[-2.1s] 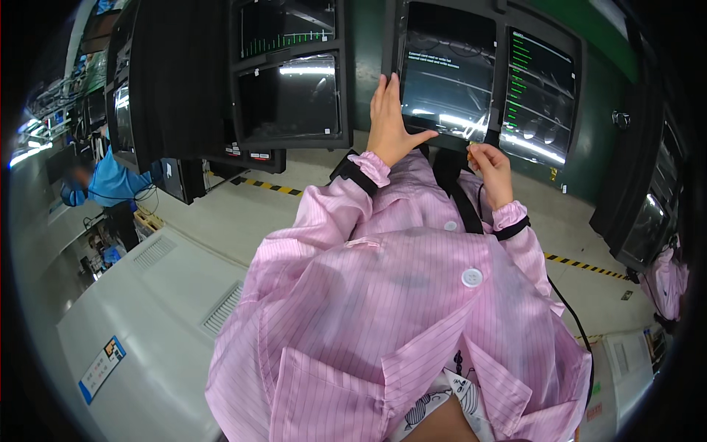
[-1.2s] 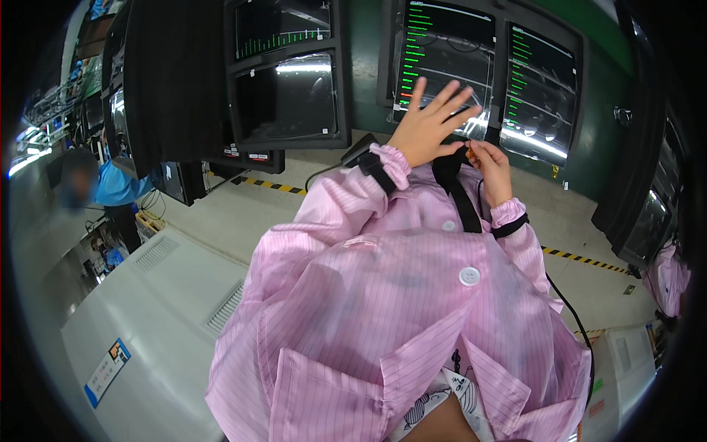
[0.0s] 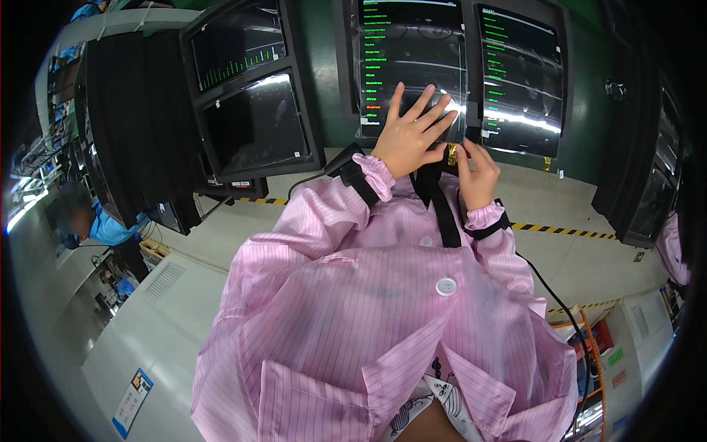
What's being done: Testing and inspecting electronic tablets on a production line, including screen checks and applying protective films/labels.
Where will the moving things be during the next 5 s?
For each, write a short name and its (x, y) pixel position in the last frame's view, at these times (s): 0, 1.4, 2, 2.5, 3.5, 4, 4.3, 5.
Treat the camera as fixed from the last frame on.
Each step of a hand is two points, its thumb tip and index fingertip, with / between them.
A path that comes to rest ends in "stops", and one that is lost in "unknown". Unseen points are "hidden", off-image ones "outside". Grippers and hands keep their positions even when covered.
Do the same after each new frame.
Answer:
small yellow flex test card: (547, 164) (542, 161) (495, 191) (446, 153) (451, 166) (451, 165) (453, 164) (458, 156)
left hand: (440, 145)/(457, 116) (512, 178)/(533, 142) (476, 152)/(486, 122) (435, 153)/(446, 124) (442, 148)/(453, 120) unknown
right hand: (458, 148)/(462, 139) (556, 154)/(546, 151) (492, 183)/(489, 179) (456, 137)/(450, 136) (459, 150)/(455, 147) (461, 150)/(455, 146) (462, 148)/(455, 144) (464, 141)/(463, 136)

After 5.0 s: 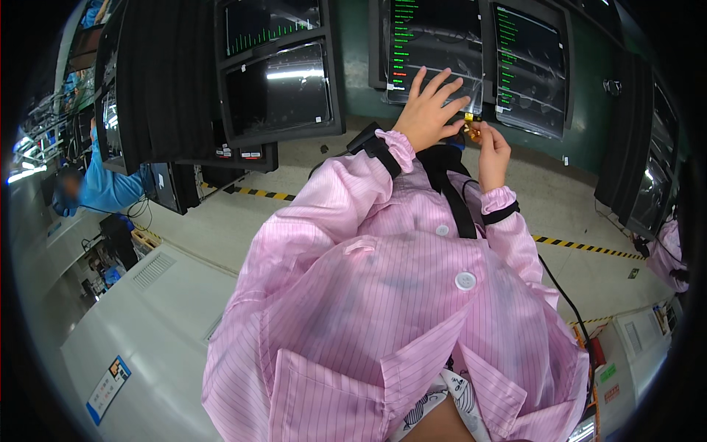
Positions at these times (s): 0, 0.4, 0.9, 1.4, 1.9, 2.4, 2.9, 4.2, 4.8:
black tablet with protective film: (435, 50) (434, 49) (434, 50) (432, 47) (441, 36) stops
black tablet with protective film: hidden hidden hidden hidden hidden hidden hidden outside (289, 33)
small yellow flex test card: (473, 131) hidden hidden hidden (490, 142) (577, 140) hidden (584, 105) (584, 105)
left hand: (459, 123)/(468, 98) (459, 118)/(467, 92) (458, 115)/(467, 92) (457, 115)/(467, 94) (428, 119)/(426, 81) (422, 115)/(421, 77) unknown
right hand: (476, 125)/(474, 121) (473, 120)/(475, 112) (472, 122)/(475, 115) (472, 124)/(476, 116) (487, 152)/(484, 151) (580, 144)/(571, 149) (545, 42)/(540, 21) outside outside

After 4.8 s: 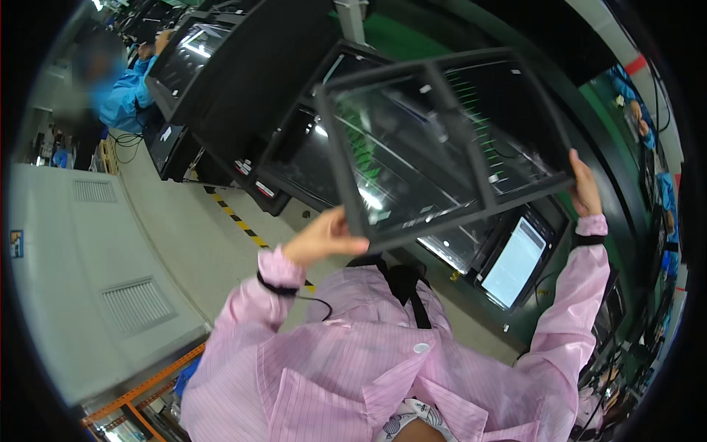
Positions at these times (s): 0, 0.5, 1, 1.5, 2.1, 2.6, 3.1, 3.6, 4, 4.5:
black tablet with protective film: (455, 243) (455, 243) (455, 243) (455, 243) (475, 220) stops
black foam two-slot tray: (453, 144) (336, 132) (346, 139) (348, 132) stops
black tablet with protective film: (400, 152) (322, 168) (327, 170) (319, 170) stops
black tablet with protective film: (503, 124) (361, 90) (374, 102) stops
small yellow flex test card: (454, 275) (454, 275) (454, 275) (454, 275) (511, 309) (542, 296) stops
left hand: (367, 245)/(372, 213) (357, 243)/(345, 231) (320, 209)/(314, 204) (416, 278)/(432, 265) (473, 215)/(488, 192) (441, 206)/(452, 183) (477, 179)/(495, 162) (494, 189)/(507, 177) (441, 252)/(458, 243) (434, 267)/(457, 259)
right hand: (574, 150)/(561, 156) (428, 63)/(436, 67) (457, 94)/(461, 90) (480, 311)/(477, 312) (506, 312)/(502, 311) (523, 277)/(530, 266) (546, 252)/(552, 238) (549, 248)/(559, 232) (505, 302)/(516, 296) (507, 299)/(515, 294)

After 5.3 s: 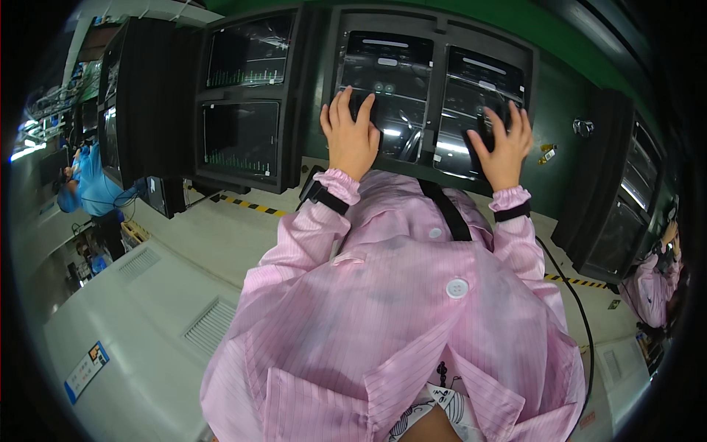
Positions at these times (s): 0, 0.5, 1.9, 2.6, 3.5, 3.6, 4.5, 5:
black foam two-slot tray: (437, 97) (437, 97) (434, 99) (431, 73) outside outside outside outside
black tablet with protective film: (386, 95) (386, 95) (382, 95) (377, 66) outside outside outside outside
black tablet with protective film: (479, 114) (479, 114) (479, 116) (479, 94) (501, 7) (505, 4) outside outside
black foam two-slot tray: (244, 94) (244, 94) (244, 94) (244, 94) (244, 94) (244, 94) (253, 94) (327, 126)
black tablet with protective film: (240, 138) (240, 138) (240, 138) (240, 138) (240, 138) (240, 138) (257, 130) (291, 150)
black tablet with protective film: (249, 52) (249, 52) (249, 52) (249, 52) (249, 52) (249, 52) (252, 54) (363, 105)
left hand: (367, 125)/(372, 97) (373, 113)/(378, 85) (370, 155)/(323, 102) (458, 156)/(442, 95) (478, 83)/(484, 54) (481, 56)/(489, 29) (247, 167)/(254, 161) (256, 179)/(261, 164)
right hand: (475, 133)/(487, 110) (492, 142)/(507, 126) (482, 192)/(524, 139) (495, 147)/(515, 141) (496, 154)/(526, 134) (497, 152)/(526, 131) (386, 105)/(391, 89) (492, 132)/(501, 125)

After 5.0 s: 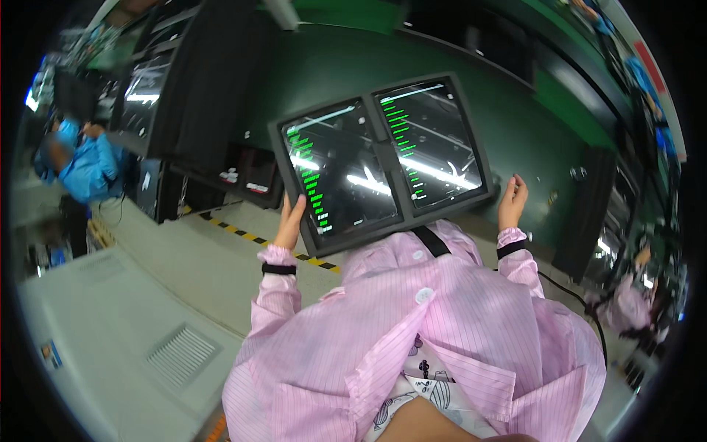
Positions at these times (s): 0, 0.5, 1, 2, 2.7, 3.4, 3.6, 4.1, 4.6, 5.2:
black foam two-slot tray: (384, 155) (498, 142) stops
black tablet with protective film: (339, 171) (462, 110) (462, 110) (462, 110) (462, 110) (462, 110) (462, 110) (462, 110) (455, 114) (454, 134)
black tablet with protective film: (430, 141) (528, 151) (525, 145) (509, 168) (509, 167) (507, 167) (508, 168) (513, 168) (524, 169) (524, 169)
small yellow flex test card: (551, 200) (545, 196) (540, 206) (526, 236) stops
small yellow flex test card: (549, 193) (549, 193) (549, 193) (549, 193) (549, 193) (549, 193) (549, 193) (549, 193) (557, 196) (479, 225)
left hand: (301, 193)/(300, 181) (458, 129)/(455, 112) (506, 150)/(500, 126) (433, 112)/(412, 89) (510, 221)/(528, 203) (508, 229)/(523, 207) (509, 226)/(523, 207) (512, 225)/(530, 203) (438, 158)/(471, 130) (441, 190)/(464, 173)
right hand: (511, 179)/(516, 174) (542, 197)/(544, 205) (526, 182)/(532, 184) (519, 244)/(516, 237) (514, 234)/(510, 231) (515, 231)/(510, 227) (514, 229)/(513, 225) (528, 221)/(527, 217) (550, 195)/(551, 200) (480, 228)/(480, 221)

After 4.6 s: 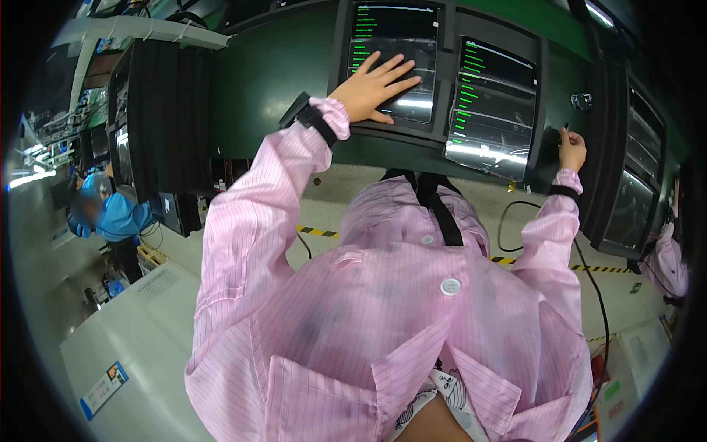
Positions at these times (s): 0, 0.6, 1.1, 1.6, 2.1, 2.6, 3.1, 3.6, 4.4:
black tablet with protective film: (392, 64) (391, 87) (393, 89) (392, 88) (392, 88) (386, 90) stops
small yellow flex test card: (566, 129) (428, 187) (406, 164) (408, 160) (411, 158) hidden hidden hidden hidden
left hand: (390, 117)/(415, 76) (395, 152)/(412, 128) (408, 154)/(430, 130) (409, 161)/(427, 130) (411, 155)/(427, 130) (376, 119)/(380, 86) (335, 142)/(343, 119) (340, 146)/(349, 120) (366, 153)/(328, 101)
right hand: (560, 128)/(563, 133) (450, 187)/(453, 178) (425, 168)/(424, 165) (434, 164)/(435, 156) (426, 159)/(428, 151) (496, 165)/(497, 149) (500, 166)/(503, 157) (494, 168)/(501, 156) (511, 174)/(523, 169)

